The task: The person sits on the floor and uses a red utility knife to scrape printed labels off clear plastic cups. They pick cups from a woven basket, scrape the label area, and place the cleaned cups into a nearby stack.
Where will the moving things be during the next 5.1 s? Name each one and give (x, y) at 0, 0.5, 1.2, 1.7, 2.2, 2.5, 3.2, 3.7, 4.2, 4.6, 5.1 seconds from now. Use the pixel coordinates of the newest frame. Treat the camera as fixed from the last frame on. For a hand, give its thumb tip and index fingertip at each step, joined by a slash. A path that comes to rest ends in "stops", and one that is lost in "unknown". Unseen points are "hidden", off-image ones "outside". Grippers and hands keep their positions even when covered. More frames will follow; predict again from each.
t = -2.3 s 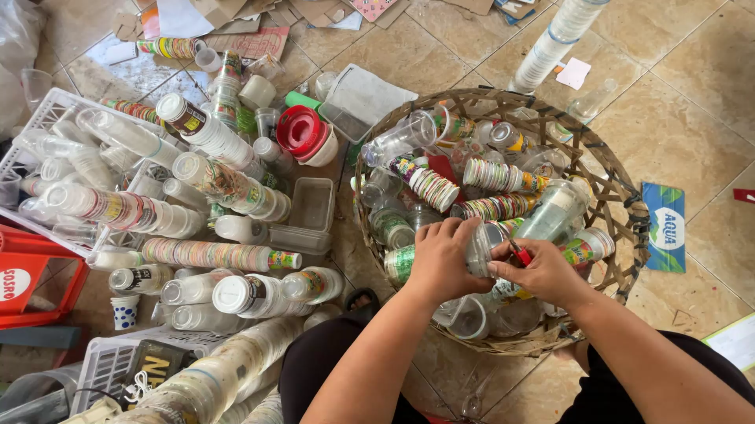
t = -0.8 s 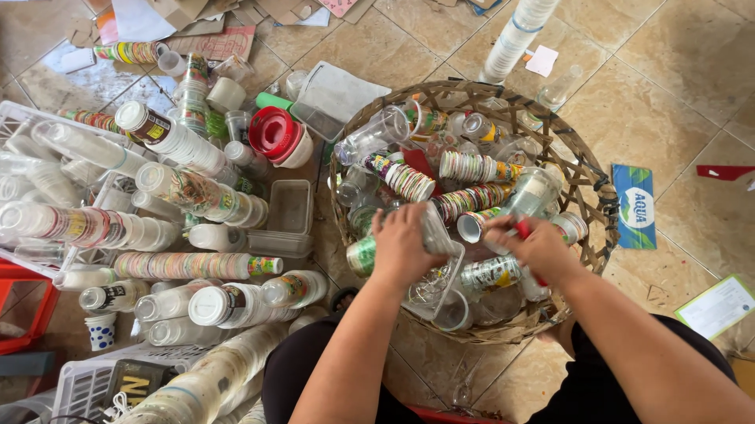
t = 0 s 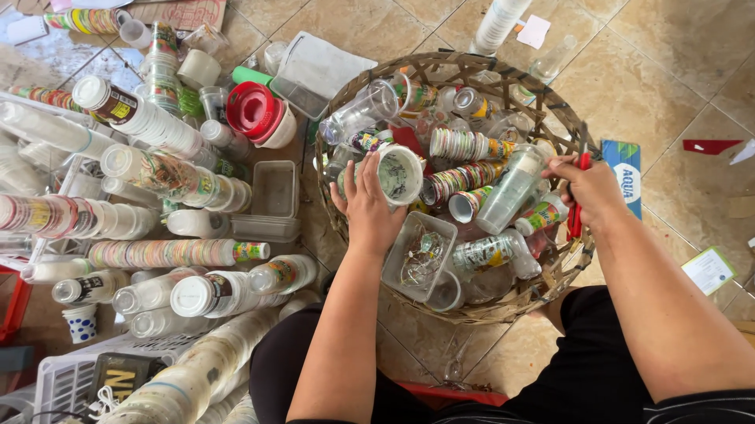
red utility knife: (579, 188) (508, 182) (420, 94) (522, 134) (561, 241) (486, 232) (484, 238) (492, 304) (483, 291) (464, 276) (459, 277)
clear cup with green and orange label: (413, 95) (413, 95) (400, 83) (436, 113) (483, 330) (417, 331) (410, 336) (426, 320) (441, 327) (431, 303) (423, 309)
stack of green-printed cups: (382, 177) (378, 183) (366, 173) (392, 202) (392, 189) stops
clear rectangular tub of plastic scraps: (420, 256) (420, 256) (420, 256) (420, 256) (420, 256) (431, 255) (424, 290) stops
left hand: (405, 200)/(377, 157) (406, 213)/(381, 165) (404, 171)/(383, 153) (404, 157)/(382, 123) (488, 290)/(449, 195) (445, 272)/(372, 204) (447, 272)/(380, 194) (438, 258)/(377, 202) (449, 276)/(388, 214) (450, 259)/(377, 209) (450, 256)/(374, 221)
right hand: (554, 164)/(549, 164) (482, 190)/(485, 184) (409, 109)/(418, 92) (497, 117)/(489, 104) (530, 227)/(517, 200) (458, 224)/(466, 217) (460, 223)/(478, 216) (486, 280)/(460, 226) (471, 275)/(460, 220) (464, 268)/(460, 213) (463, 264)/(455, 212)

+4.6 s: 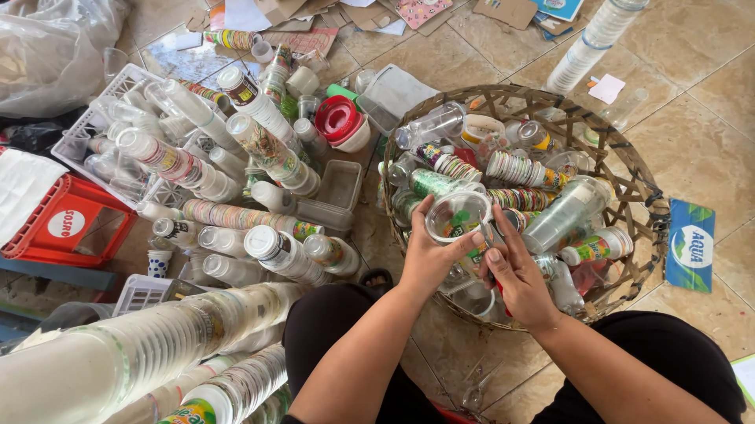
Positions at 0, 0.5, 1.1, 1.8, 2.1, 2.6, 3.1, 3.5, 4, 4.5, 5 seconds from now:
clear cup with green and orange label: (461, 230) (458, 231) (456, 235) (454, 228) (457, 232) (460, 238) (462, 239) (462, 241) (468, 247) (470, 258) (470, 256)
left hand: (483, 237)/(430, 198) (484, 234)/(425, 207) (486, 231)/(424, 220) (478, 229)/(420, 220) (482, 231)/(423, 218) (478, 235)/(426, 221) (482, 245)/(432, 218) (474, 253)/(443, 210) (481, 265)/(448, 214) (473, 267)/(447, 224) (471, 275)/(447, 226)
right hand: (495, 253)/(499, 209) (494, 249)/(495, 208) (488, 241)/(485, 209) (490, 240)/(484, 209) (492, 235)/(484, 208) (493, 230)/(482, 205) (497, 228)/(482, 205) (489, 250)/(482, 216) (496, 248)/(485, 219) (494, 250)/(480, 224) (493, 251)/(477, 229)

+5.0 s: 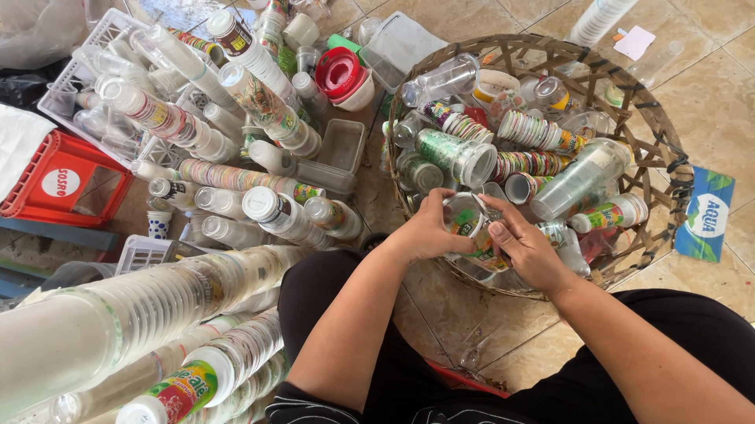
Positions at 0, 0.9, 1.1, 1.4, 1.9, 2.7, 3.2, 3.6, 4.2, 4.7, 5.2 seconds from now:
red utility knife: (495, 233) (500, 234) (503, 234) (505, 237) (509, 238) (517, 246) (501, 233) (502, 234) (500, 234) (501, 234) (502, 240)
left hand: (472, 246)/(449, 195) (478, 246)/(454, 194) (473, 245)/(456, 197) (469, 252)/(463, 199) (468, 261)/(473, 194) (478, 255)/(465, 184) (491, 241)/(463, 188) (484, 246)/(464, 188) (483, 246)/(465, 191) (479, 254)/(464, 193) (486, 234)/(457, 183)
right hand: (496, 222)/(481, 198) (501, 219)/(485, 201) (500, 222)/(486, 198) (503, 222)/(487, 197) (510, 223)/(491, 202) (512, 217)/(492, 195) (500, 222)/(485, 199) (499, 220)/(481, 198) stops

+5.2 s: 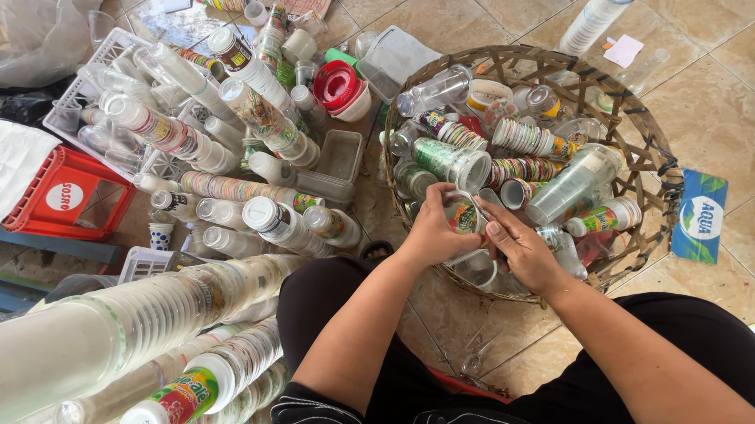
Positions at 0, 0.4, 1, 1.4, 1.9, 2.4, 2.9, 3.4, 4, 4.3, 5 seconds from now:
red utility knife: (500, 244) (511, 255) (502, 242) (511, 238) (517, 251) (510, 246) (501, 223) (499, 215) (502, 214) stops
clear cup with green and orange label: (464, 218) (465, 220) (465, 223) (448, 227) (450, 179) (458, 163) (443, 164) (427, 172) (434, 170) (440, 170) (443, 164)
left hand: (483, 238)/(455, 189) (481, 243)/(459, 192) (478, 239)/(459, 191) (451, 247)/(446, 193) (441, 185)/(404, 179) (465, 193)/(436, 199) (477, 206)/(445, 191) (484, 207)/(445, 185) (491, 214)/(447, 196) (494, 217)/(446, 194) (487, 222)/(448, 178)
right hand: (492, 223)/(477, 202) (498, 217)/(480, 199) (491, 213)/(478, 202) (500, 206)/(488, 201) (512, 212)/(497, 210) (502, 222)/(492, 193) (497, 228)/(499, 183) (495, 225)/(494, 190) (499, 219)/(494, 189) (495, 219)/(493, 190) (502, 216)/(494, 189)

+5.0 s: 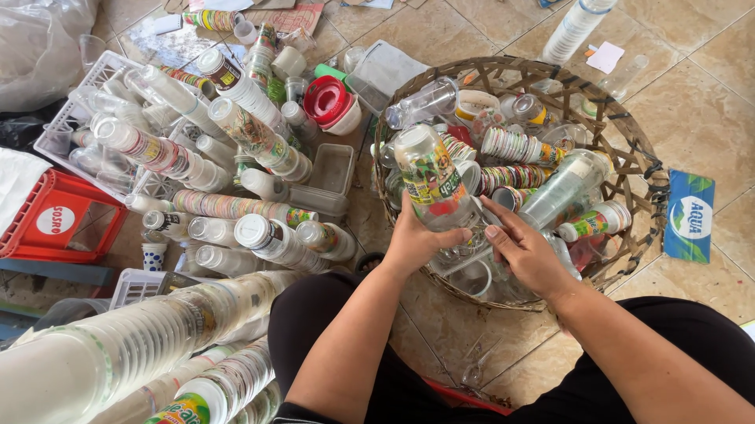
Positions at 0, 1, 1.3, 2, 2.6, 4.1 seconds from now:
red utility knife: (495, 226) (498, 227) (499, 227) (494, 223) (491, 223) (509, 251)
left hand: (477, 235)/(437, 191) (469, 239)/(438, 190) (469, 237)/(438, 195) (469, 235)/(435, 196) (477, 226)/(428, 204) (474, 236)/(437, 190)

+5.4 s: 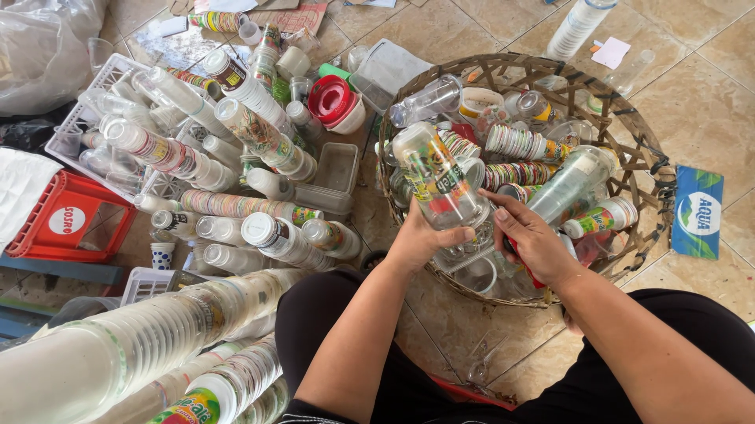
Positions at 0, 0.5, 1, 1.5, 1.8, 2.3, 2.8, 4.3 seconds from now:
red utility knife: (513, 247) (492, 226) (490, 223) (490, 224) (493, 225) (498, 237) (512, 253) (514, 245)
clear cup with green and orange label: (438, 177) (424, 180) (424, 184) (426, 183) stops
left hand: (474, 238)/(444, 188) (459, 218)/(427, 184) (465, 216)/(431, 191) (467, 216)/(430, 189) (468, 220)/(431, 189) (467, 220)/(432, 185) (465, 224)/(435, 186) (465, 214)/(438, 191)
right hand: (502, 208)/(482, 192) (487, 226)/(477, 194) (485, 221)/(475, 196) (489, 222)/(478, 196) (488, 218)/(477, 197) (491, 219)/(477, 197) (498, 216)/(479, 195) (507, 204)/(490, 190)

